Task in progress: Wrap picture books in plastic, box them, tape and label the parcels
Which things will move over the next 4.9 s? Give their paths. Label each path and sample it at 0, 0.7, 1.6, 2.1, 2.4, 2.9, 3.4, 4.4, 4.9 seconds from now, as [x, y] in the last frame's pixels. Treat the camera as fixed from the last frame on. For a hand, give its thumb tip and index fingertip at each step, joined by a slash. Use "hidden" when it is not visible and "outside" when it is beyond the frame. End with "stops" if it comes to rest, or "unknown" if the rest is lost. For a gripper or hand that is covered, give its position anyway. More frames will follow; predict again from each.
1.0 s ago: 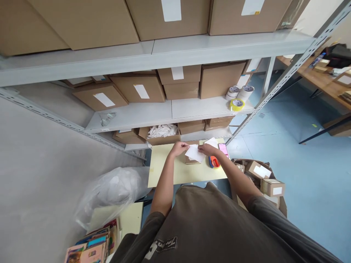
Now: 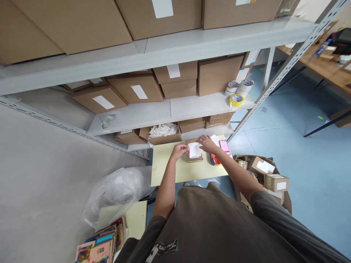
white shipping label: [194, 150] [195, 148] [220, 141] [186, 143] [180, 143] [183, 142] [185, 141] [193, 150] [193, 149]
white label backing paper: [194, 150] [193, 148] [193, 141] [170, 141] [147, 143] [154, 145] stops
left hand: [191, 148]/[189, 148] [196, 147]/[195, 148] [192, 142]/[190, 144] [167, 140]/[166, 142] [154, 130]/[154, 133] [168, 136]/[170, 140] [185, 144]/[184, 146] [189, 155]/[186, 153] [190, 155]/[188, 154]
right hand: [200, 146]/[197, 144] [196, 147]/[194, 150] [228, 139]/[225, 142] [190, 140]/[191, 142] [184, 140]/[185, 142] [184, 140]/[185, 142] [191, 153]/[191, 150] [194, 157]/[194, 159] [195, 157]/[195, 159]

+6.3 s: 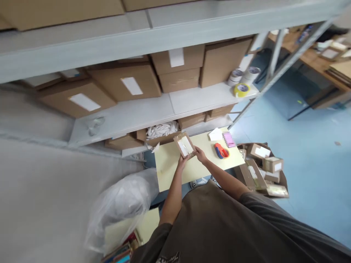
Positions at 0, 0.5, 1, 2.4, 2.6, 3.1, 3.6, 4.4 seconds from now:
small cardboard parcel: [185, 145] [228, 135] [273, 148] hidden hidden hidden hidden hidden
white shipping label: [185, 146] [229, 135] [275, 148] hidden hidden hidden hidden hidden
orange and blue tape dispenser: [221, 151] [221, 151] [221, 151] [221, 151] [221, 151] [221, 148] [221, 148] [228, 140]
left hand: [191, 154]/[187, 150] [225, 146]/[222, 139] [270, 148]/[266, 143] [192, 134]/[187, 129] [192, 137]/[188, 132] [210, 148]/[207, 144] [209, 153]/[208, 149] [219, 138]/[216, 135]

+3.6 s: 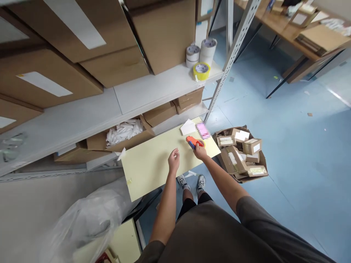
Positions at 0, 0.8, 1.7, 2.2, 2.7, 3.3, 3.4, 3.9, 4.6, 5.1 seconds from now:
orange and blue tape dispenser: [194, 143] [180, 138] [170, 136] [171, 111] [159, 92] [157, 89] [161, 89] stops
left hand: [178, 152]/[178, 148] [162, 142]/[165, 137] [139, 135]/[144, 133] [127, 125]/[109, 119] [134, 117]/[124, 112] [131, 117]/[125, 114] [131, 120]/[125, 117] [122, 170]/[118, 169] outside outside
right hand: [193, 149]/[193, 146] [180, 150]/[187, 145] [168, 146]/[174, 141] [168, 120]/[170, 115] [160, 95]/[159, 90] [156, 94]/[153, 89] [157, 100]/[153, 95] [143, 140]/[139, 139] outside outside

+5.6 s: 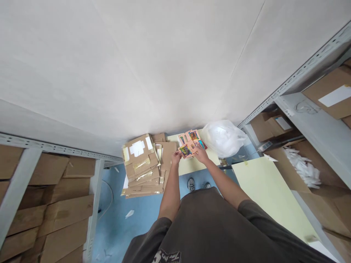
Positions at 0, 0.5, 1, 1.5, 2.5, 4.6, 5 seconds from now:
small pink picture book: [185, 150] [207, 140] [283, 182] [332, 228] [348, 220] [263, 176] [260, 157]
left hand: [182, 150]/[180, 153] [200, 146]/[196, 147] [274, 183]/[274, 172] [325, 224]/[328, 216] [349, 214]/[346, 205] [267, 175]/[266, 175] [262, 156]/[262, 155]
right hand: [195, 153]/[193, 145] [211, 144]/[213, 141] [302, 196]/[298, 186] outside outside [274, 182]/[271, 182] [268, 159]/[264, 159]

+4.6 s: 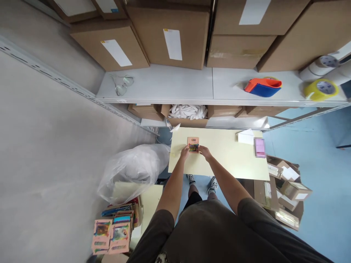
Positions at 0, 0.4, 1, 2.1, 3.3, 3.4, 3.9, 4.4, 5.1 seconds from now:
orange and blue tape dispenser: [263, 87] [263, 87] [263, 87] [258, 86] [244, 158] [244, 158] [248, 161] stops
small pink picture book: [193, 145] [178, 135] stops
left hand: [191, 147]/[192, 145] [174, 138]/[174, 136] [174, 134]/[175, 132] [256, 92]/[255, 86] [222, 146]/[222, 143] [223, 147]/[222, 144] [211, 142]/[212, 137] [160, 187]/[160, 176] outside
right hand: [197, 147]/[197, 147] [177, 137]/[178, 138] [194, 136]/[194, 134] [260, 93]/[260, 85] [245, 164]/[242, 160] [244, 164]/[242, 160] [238, 147]/[238, 140] [187, 165]/[182, 154] [135, 250]/[126, 238]

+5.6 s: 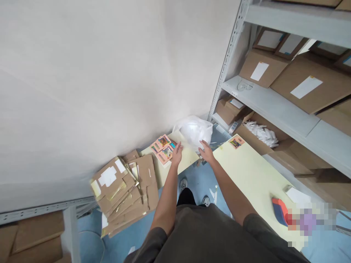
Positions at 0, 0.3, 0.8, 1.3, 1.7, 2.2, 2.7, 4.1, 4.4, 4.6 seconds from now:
translucent plastic wrapping sheet: hidden hidden hidden [188, 133] [212, 137] [251, 164] [240, 162] [246, 165] [244, 169] [244, 169]
left hand: [182, 145]/[182, 142] [195, 135]/[192, 133] [193, 134]/[193, 135] [186, 133]/[185, 131] [210, 136]/[209, 136] [243, 155]/[239, 155] [233, 155]/[230, 155] [231, 156]/[229, 156] [225, 155]/[220, 150] [231, 160]/[232, 155]
right hand: [198, 147]/[198, 141] [197, 138]/[196, 134] [195, 138]/[197, 135] [190, 129]/[189, 131] [219, 139]/[220, 140] [265, 173]/[263, 177] unknown

